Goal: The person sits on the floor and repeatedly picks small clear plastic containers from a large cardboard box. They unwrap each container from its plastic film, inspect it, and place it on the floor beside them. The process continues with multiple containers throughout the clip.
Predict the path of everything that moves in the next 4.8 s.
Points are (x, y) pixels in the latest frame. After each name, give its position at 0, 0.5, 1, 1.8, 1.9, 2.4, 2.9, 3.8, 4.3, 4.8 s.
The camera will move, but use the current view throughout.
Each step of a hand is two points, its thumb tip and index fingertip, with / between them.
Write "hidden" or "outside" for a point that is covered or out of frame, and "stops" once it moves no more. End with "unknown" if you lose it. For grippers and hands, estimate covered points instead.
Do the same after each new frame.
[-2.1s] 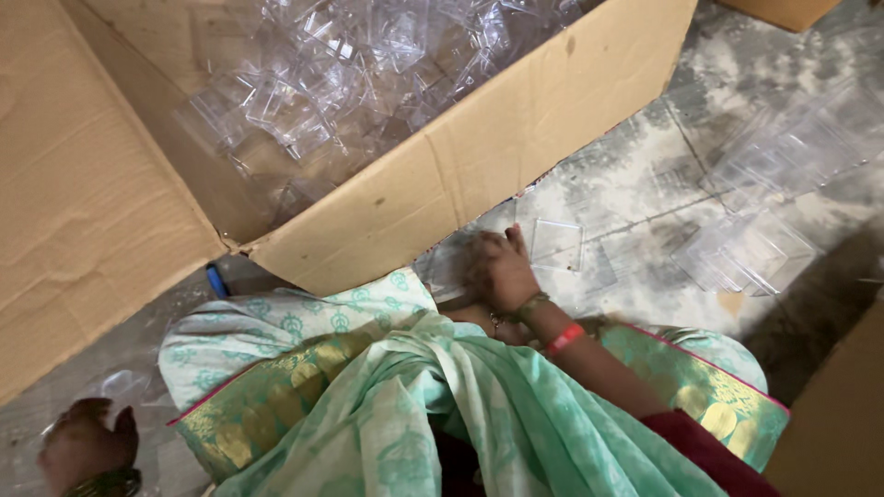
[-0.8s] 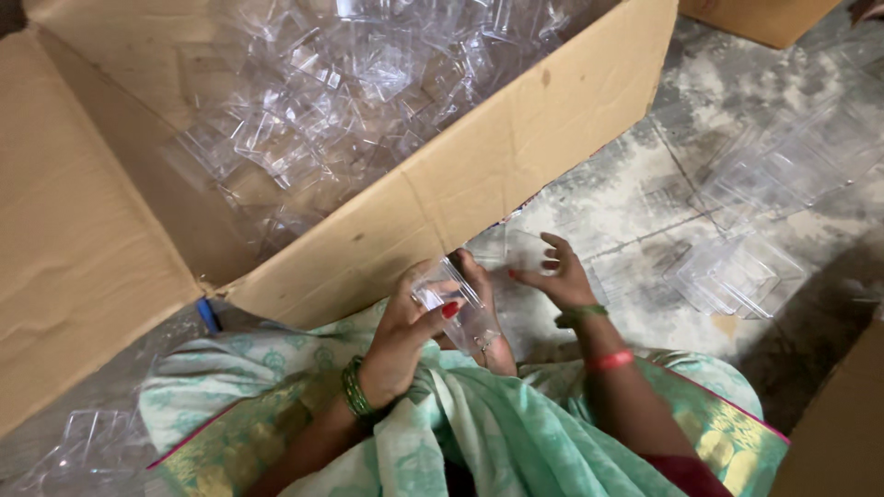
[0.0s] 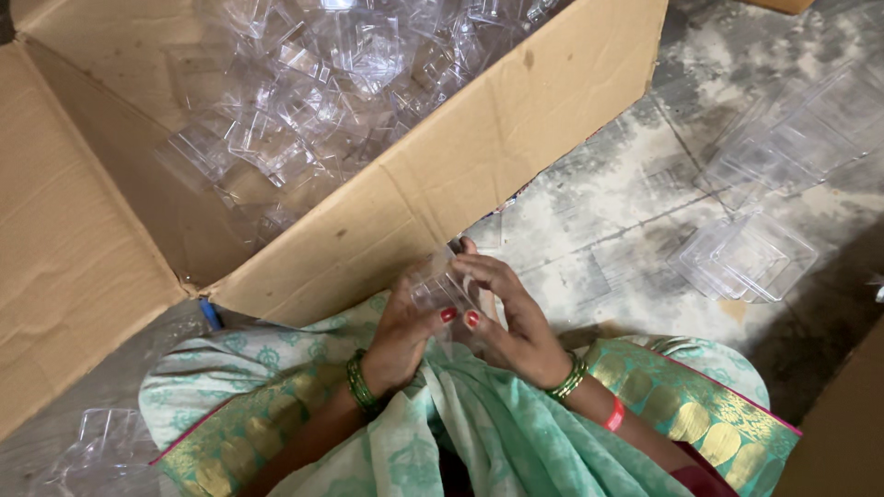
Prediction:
clear plastic container half: (439, 293) (441, 303) (83, 468) hidden hidden hidden hidden hidden hidden hidden
clear plastic lid: (467, 287) (502, 271) (547, 254) (526, 255) (534, 255) (503, 251) (511, 253) (535, 255) (513, 278) (512, 287)
clear plastic container half: hidden hidden hidden hidden hidden hidden (407, 153) (449, 238) (475, 271) (477, 282)
left hand: (447, 315)/(435, 262) (433, 297)/(446, 267) (123, 482)/(119, 390) (327, 136)/(316, 114) (360, 116)/(317, 76) (373, 116)/(299, 105) (402, 197)/(407, 145) (444, 266)/(465, 224) (490, 325)/(482, 239) (494, 340)/(483, 244)
right hand: (470, 316)/(460, 269) (523, 275)/(492, 242) (571, 237)/(540, 218) (539, 251)/(532, 235) (542, 251)/(536, 234) (515, 257)/(508, 236) (517, 256)/(512, 235) (576, 282)/(540, 208) (509, 324)/(525, 228) (512, 331)/(519, 247)

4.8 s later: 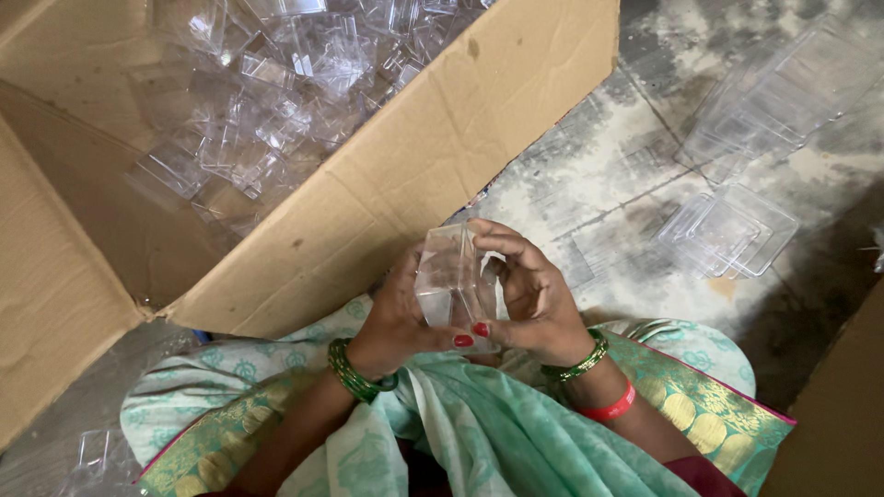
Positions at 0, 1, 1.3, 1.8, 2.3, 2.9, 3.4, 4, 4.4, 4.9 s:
clear plastic lid: (477, 283) (476, 283) (471, 285) (473, 284) (476, 292) (478, 299) (478, 286) (462, 297) (525, 272) (732, 320)
clear plastic container half: (445, 280) (444, 283) (441, 282) (440, 282) (454, 295) (455, 302) (457, 289) (442, 297) (522, 278) (732, 326)
left hand: (464, 339)/(450, 240) (470, 343)/(450, 245) (465, 344)/(445, 251) (469, 344)/(441, 248) (478, 360)/(431, 244) (483, 369)/(439, 263) (493, 357)/(438, 236) (451, 299)/(455, 257) (468, 298)/(468, 250) (440, 289)/(447, 264)
right hand: (480, 329)/(480, 242) (483, 332)/(473, 244) (480, 332)/(469, 247) (478, 334)/(464, 250) (475, 353)/(465, 235) (474, 362)/(468, 243) (469, 338)/(466, 232) (449, 344)/(450, 246) (567, 274)/(568, 245) (791, 311)/(770, 308)

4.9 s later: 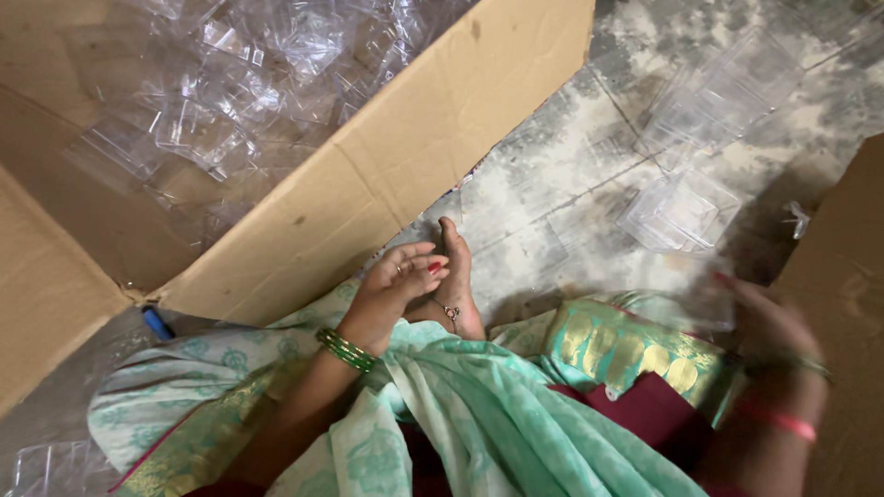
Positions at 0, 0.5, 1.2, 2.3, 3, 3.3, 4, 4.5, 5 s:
clear plastic lid: (684, 290) (650, 256) (632, 239) stops
clear plastic container half: (684, 295) (650, 260) (632, 242) stops
bunch of clear plastic container pieces: hidden hidden hidden (313, 38) outside (480, 179) (409, 255) (417, 266) (393, 257)
clear plastic lid: hidden hidden hidden hidden hidden hidden (555, 265) (551, 270) (477, 308)
left hand: (428, 272)/(431, 248) (403, 268)/(410, 254) (306, 61)/(283, 16) (356, 60)/(260, 24) (306, 44)/outside (468, 226)/(420, 129) (403, 277)/(355, 245) (420, 278)/(381, 244) (408, 250)/(452, 247)
right hand: (727, 281)/(709, 280) (655, 241)/(629, 273) (652, 260)/(660, 275) (555, 310)/(556, 293) (556, 282)/(558, 265) (557, 273)/(555, 206) (518, 269)/(563, 222) (534, 247)/(574, 226) (479, 289)/(455, 255)

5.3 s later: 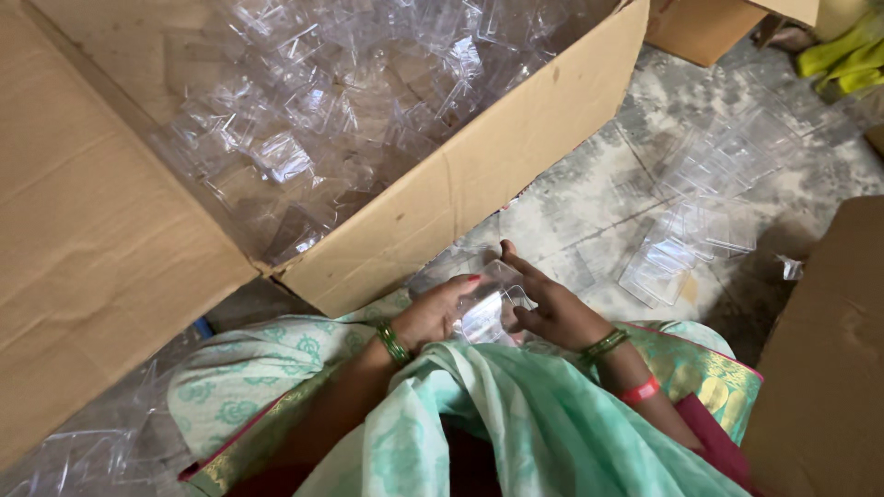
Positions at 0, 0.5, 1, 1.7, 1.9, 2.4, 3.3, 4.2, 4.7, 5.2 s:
clear square plastic container half: (483, 306) (448, 270) (440, 263) (446, 262) (444, 260) (451, 274) (450, 280) (439, 302) (446, 296) (457, 306)
clear plastic lid: hidden hidden (492, 230) (547, 236) (562, 256) (479, 274) (472, 282) (472, 301) (473, 297) (484, 306)
clear plastic lid: (519, 306) (561, 309) (554, 310) (544, 311) (544, 311) hidden hidden hidden hidden hidden
left hand: (472, 280)/(498, 283) (406, 247)/(457, 241) (395, 240)/(456, 228) (396, 236)/(460, 227) (396, 235)/(463, 227) (430, 259)/(473, 245) (425, 265)/(461, 244) (443, 277)/(487, 273) (467, 353)/(452, 245) (477, 374)/(460, 256)
right hand: (519, 309)/(501, 264) (566, 310)/(559, 283) (474, 235)/(481, 205) (528, 258)/(566, 223) (549, 266)/(561, 222) (467, 316)/(492, 228) (454, 331)/(480, 239) (468, 354)/(467, 258) (475, 354)/(481, 246) (485, 358)/(485, 257)

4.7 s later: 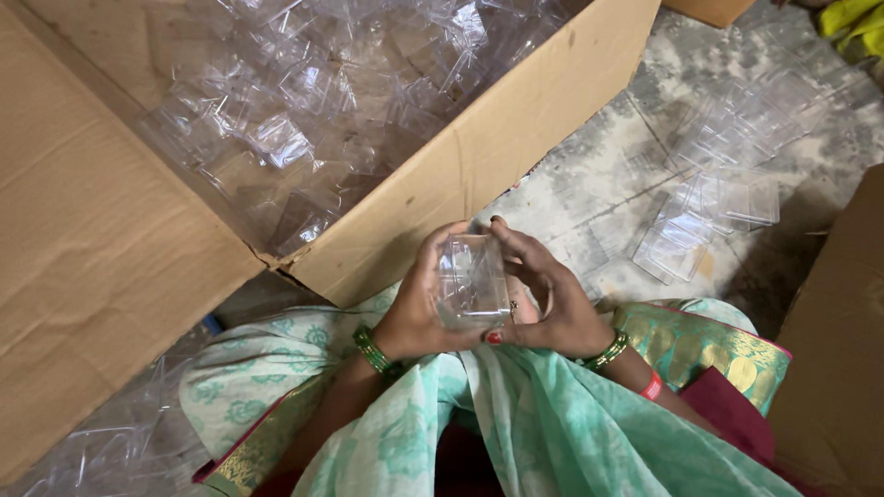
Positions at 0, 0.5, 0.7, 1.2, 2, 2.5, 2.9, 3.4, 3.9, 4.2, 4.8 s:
left hand: (485, 338)/(463, 226) (495, 360)/(472, 238) (496, 360)/(472, 240) (493, 358)/(469, 237) (492, 353)/(463, 239) (492, 354)/(464, 239) (494, 352)/(464, 239) (491, 361)/(468, 239) (494, 357)/(462, 237) stops

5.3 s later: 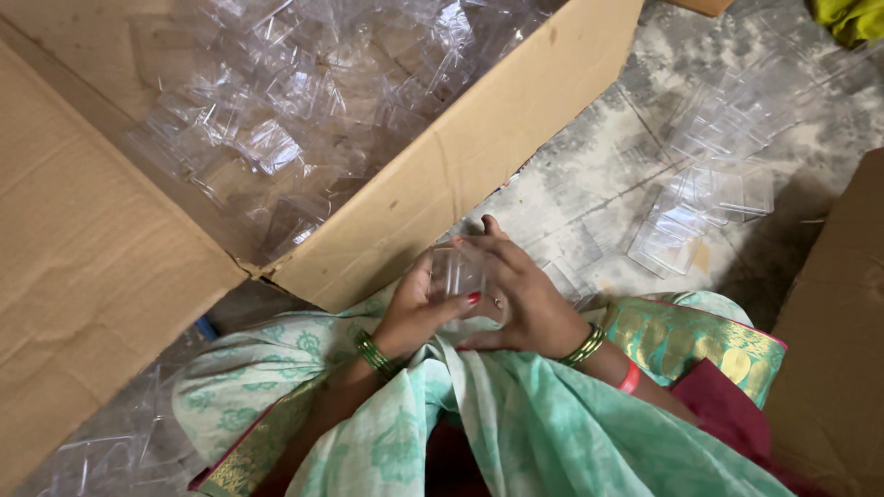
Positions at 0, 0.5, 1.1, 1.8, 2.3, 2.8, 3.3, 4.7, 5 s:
clear square plastic container half: (450, 280) (480, 298) (702, 274) (693, 253) stops
clear plastic lid: (472, 279) (483, 292) (702, 270) (693, 249) stops
small clear plastic container piece: hidden hidden (440, 280) (453, 273) (477, 307) (450, 302) (437, 299) stops
left hand: (469, 300)/(463, 247) (456, 305)/(461, 242) (450, 307)/(423, 243) (442, 270)/(430, 248) (489, 332)/(497, 284) (438, 276)/(455, 281) (419, 273)/(441, 279) (411, 276)/(438, 280) (418, 276)/(442, 278)
right hand: (468, 346)/(462, 246) (510, 274)/(491, 255) (719, 243)/(706, 254) (535, 286)/(543, 247) (503, 309)/(503, 331) (807, 351)/(749, 293) (541, 213)/(510, 200) (503, 226)/(474, 221) (507, 222)/(477, 217)

